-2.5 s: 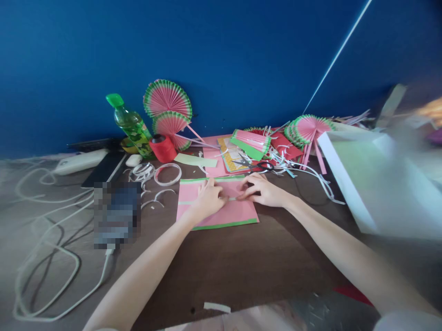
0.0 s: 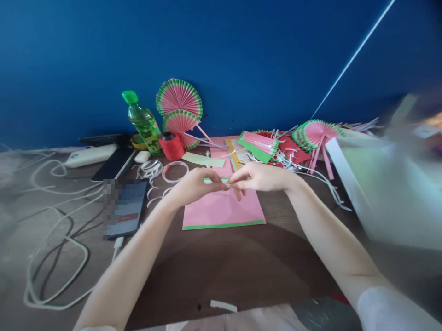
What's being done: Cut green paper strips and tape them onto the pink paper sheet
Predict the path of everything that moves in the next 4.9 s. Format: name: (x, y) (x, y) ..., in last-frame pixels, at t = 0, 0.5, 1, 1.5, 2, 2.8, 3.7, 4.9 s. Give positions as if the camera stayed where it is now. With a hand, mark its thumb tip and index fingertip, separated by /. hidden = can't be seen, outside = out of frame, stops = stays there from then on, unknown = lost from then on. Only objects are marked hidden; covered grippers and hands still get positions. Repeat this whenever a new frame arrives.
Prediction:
white double-sided tape roll: (175, 171) (175, 171) (175, 171) (177, 171) (184, 165) (217, 168) (219, 166) (206, 167)
left hand: (227, 185)/(222, 189) (227, 188)/(222, 188) (222, 189)/(222, 192) (176, 181)/(178, 178) (184, 170)/(182, 168) (212, 184)/(213, 178) (217, 182)/(220, 184) (203, 167)/(201, 183)
right hand: (234, 188)/(231, 199) (235, 190)/(230, 197) (234, 190)/(231, 195) (236, 191)/(234, 191) (234, 174)/(228, 176) (224, 165)/(217, 156) (231, 158)/(220, 148) (232, 152)/(238, 155)

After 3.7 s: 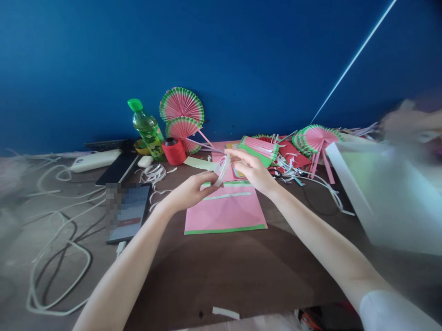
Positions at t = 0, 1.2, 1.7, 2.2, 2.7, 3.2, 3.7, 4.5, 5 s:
narrow pale green paper strip: (220, 196) (220, 196) (220, 196) (220, 196) (218, 193) (216, 189) (218, 178) (222, 181) (223, 182)
white double-sided tape roll: (222, 171) (209, 172) (205, 172) (187, 164) (172, 180) stops
left hand: (220, 186)/(222, 188) (206, 172)/(203, 188) (207, 173)/(208, 179) (187, 166)/(190, 171) unknown
right hand: (233, 163)/(222, 153) (234, 158)/(240, 160) (231, 162)/(235, 166) (237, 160)/(239, 166) (231, 163)/(235, 165) (231, 170)/(238, 167) (232, 170)/(247, 163) (221, 175)/(238, 160) (223, 175)/(235, 162)

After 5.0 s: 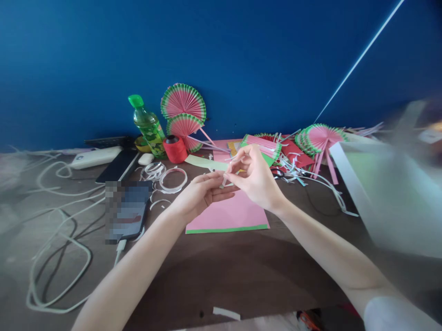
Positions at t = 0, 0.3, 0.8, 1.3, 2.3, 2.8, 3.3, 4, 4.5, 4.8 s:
narrow pale green paper strip: (225, 181) (225, 182) (225, 184) (227, 181) (237, 174) (237, 179) (231, 190) (232, 193) (229, 191) (221, 176)
left hand: (224, 180)/(230, 177) (225, 181)/(232, 178) (225, 181)/(234, 177) (230, 184)/(236, 177) (237, 194)/(245, 184) (236, 198)/(243, 178) (238, 188)/(238, 192) (237, 191)/(241, 191) (233, 180)/(237, 187) (223, 172)/(227, 180)
right hand: (225, 174)/(238, 161) (226, 174)/(237, 162) (226, 176)/(236, 163) (227, 177)/(235, 163) (237, 161)/(247, 164) (235, 168)/(243, 169) (232, 176)/(235, 180) (235, 176)/(232, 182) (231, 173)/(227, 177) (232, 165)/(229, 173)

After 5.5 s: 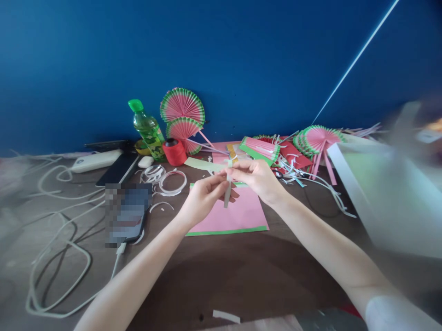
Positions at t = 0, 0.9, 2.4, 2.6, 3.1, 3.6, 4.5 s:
narrow pale green paper strip: (229, 186) (239, 159) (220, 180) (220, 181) (207, 207) (202, 191) (209, 180)
left hand: (230, 181)/(232, 190) (228, 184)/(231, 181) (217, 187)/(225, 189) (216, 188)/(225, 190) (223, 185)/(229, 187) (211, 182)/(217, 184) (213, 179)/(213, 159)
right hand: (225, 172)/(219, 172) (228, 164)/(216, 167) (222, 181)/(214, 184) (222, 182)/(215, 185) (226, 178)/(218, 183) (270, 143)/(263, 144) (240, 154)/(233, 164)

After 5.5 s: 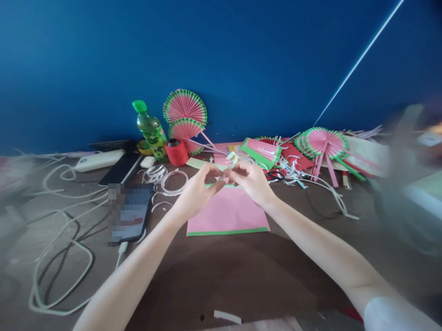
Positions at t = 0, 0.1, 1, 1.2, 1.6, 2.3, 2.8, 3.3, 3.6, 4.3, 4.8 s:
narrow pale green paper strip: (229, 168) (231, 168) (233, 165) (234, 165) (233, 165) (234, 164) (234, 165) (235, 164) (236, 156) (217, 185) (218, 190)
left hand: (223, 181)/(218, 176) (224, 182)/(220, 181) (218, 176)/(218, 180) (218, 175)/(219, 179) (218, 176)/(217, 181) (218, 176)/(217, 181) (215, 179)/(217, 181) (214, 179)/(217, 181) (185, 170)/(186, 173) (204, 177)/(207, 187) (210, 200)/(210, 200)
right hand: (224, 172)/(228, 178) (223, 174)/(228, 179) (222, 175)/(225, 183) (223, 175)/(226, 183) (221, 176)/(227, 185) (222, 176)/(226, 183) (219, 179)/(220, 183) (225, 171)/(226, 178) (243, 154)/(244, 158) (222, 184)/(218, 184) (228, 191)/(222, 188)

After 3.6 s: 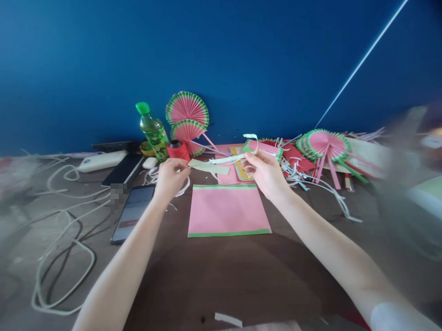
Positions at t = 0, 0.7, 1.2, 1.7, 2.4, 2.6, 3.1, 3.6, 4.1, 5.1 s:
narrow pale green paper strip: (238, 157) (219, 187) (220, 192) (230, 208) (229, 218) (229, 219) stops
left hand: (187, 171)/(188, 174) (206, 178)/(209, 188) (212, 201)/(212, 201) (211, 211)/(214, 212) (209, 224)/(206, 222) (208, 224)/(207, 219) (209, 224)/(205, 222) stops
right hand: (245, 155)/(246, 160) (223, 185)/(220, 185) (229, 193)/(223, 190) (247, 208)/(241, 206) (245, 218)/(251, 216) (246, 219)/(253, 218) (247, 223)/(254, 221) stops

